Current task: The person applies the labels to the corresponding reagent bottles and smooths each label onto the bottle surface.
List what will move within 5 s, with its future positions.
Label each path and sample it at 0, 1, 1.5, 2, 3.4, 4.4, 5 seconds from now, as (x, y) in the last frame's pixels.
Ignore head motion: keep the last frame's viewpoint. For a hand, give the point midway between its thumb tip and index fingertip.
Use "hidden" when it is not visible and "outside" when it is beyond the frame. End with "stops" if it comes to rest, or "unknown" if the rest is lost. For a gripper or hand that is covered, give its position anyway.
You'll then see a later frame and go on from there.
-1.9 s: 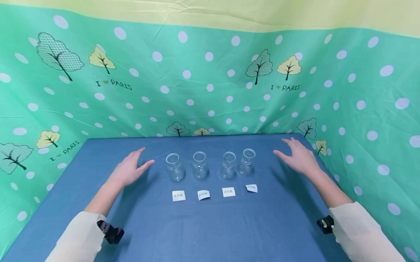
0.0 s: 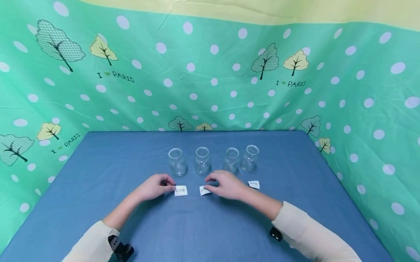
white printed label: (181, 191) (181, 191) (180, 191) (183, 185) (186, 184) (189, 179) (195, 181)
left hand: (171, 188) (172, 190) (172, 190) (172, 190) (176, 190) (182, 185) (191, 184)
right hand: (202, 186) (180, 193) (180, 193) (182, 188) (185, 187) (187, 185) (192, 185)

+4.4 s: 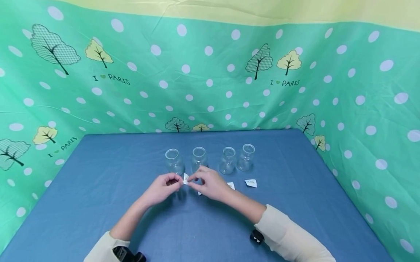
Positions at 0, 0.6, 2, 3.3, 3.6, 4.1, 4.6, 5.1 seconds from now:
white printed label: (186, 179) (192, 181) (201, 175) (207, 175) (206, 176) stops
label backing paper: hidden hidden (193, 179) (182, 189) (180, 191) stops
left hand: (180, 185) (188, 184) (186, 186) (176, 194) (171, 197) (169, 198) (168, 197) (170, 190)
right hand: (184, 185) (189, 185) (205, 177) (212, 175) (211, 176) stops

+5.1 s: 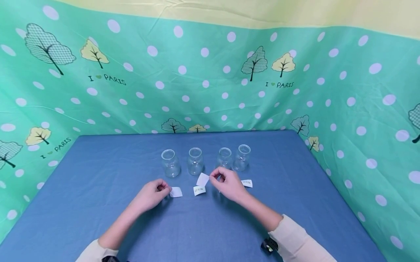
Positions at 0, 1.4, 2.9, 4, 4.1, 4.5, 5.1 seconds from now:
white printed label: (203, 180) hidden (196, 180) (180, 178) (178, 177) (174, 175) (171, 174)
left hand: (166, 191) (191, 183) (189, 184) (171, 179) (169, 178) (165, 176) (161, 175)
right hand: (208, 179) (199, 185) (198, 179) (182, 178) (180, 178) (176, 176) (172, 174)

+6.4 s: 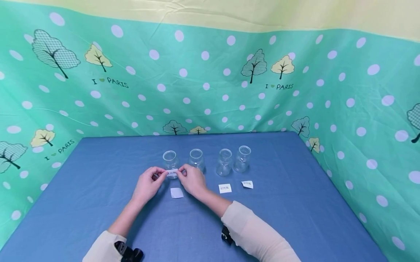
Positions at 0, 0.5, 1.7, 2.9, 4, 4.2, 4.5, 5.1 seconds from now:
left hand: (163, 174) (162, 174) (162, 168) (161, 168) (160, 170) (159, 171) (163, 176) (184, 189)
right hand: (174, 173) (173, 172) (173, 166) (174, 168) (176, 170) (177, 174) (180, 179) (197, 185)

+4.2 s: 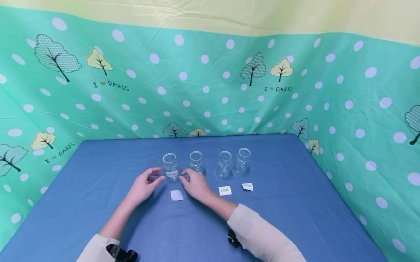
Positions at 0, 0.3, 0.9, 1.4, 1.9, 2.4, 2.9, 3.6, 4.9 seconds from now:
white printed label: hidden (198, 196) (198, 196) (200, 193) (201, 193) (201, 191) (203, 188) (199, 184) (204, 180)
left hand: (159, 174) (163, 179) (184, 191) (193, 195) (193, 196) (194, 193) (194, 194) (193, 191) (196, 185)
right hand: (177, 176) (180, 181) (197, 187) (199, 193) (197, 196) (198, 193) (201, 190) (199, 186) (200, 181)

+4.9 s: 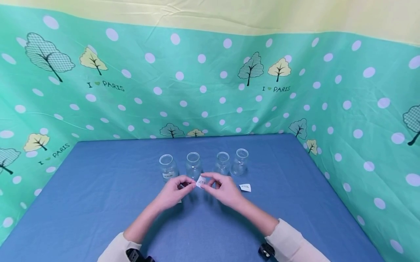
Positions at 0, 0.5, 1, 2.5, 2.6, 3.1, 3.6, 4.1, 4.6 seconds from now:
white printed label: (201, 182) (199, 185) (199, 184) (217, 175) (217, 175) (215, 177) (215, 178) stops
label backing paper: hidden hidden hidden (208, 188) (209, 189) (207, 193) (204, 194) stops
left hand: (193, 187) (195, 186) (195, 187) (203, 196) (204, 196) (202, 199) (197, 202) (194, 199) (196, 188)
right hand: (197, 183) (196, 186) (197, 186) (220, 174) (220, 174) (217, 176) (217, 177) (216, 177) (214, 178)

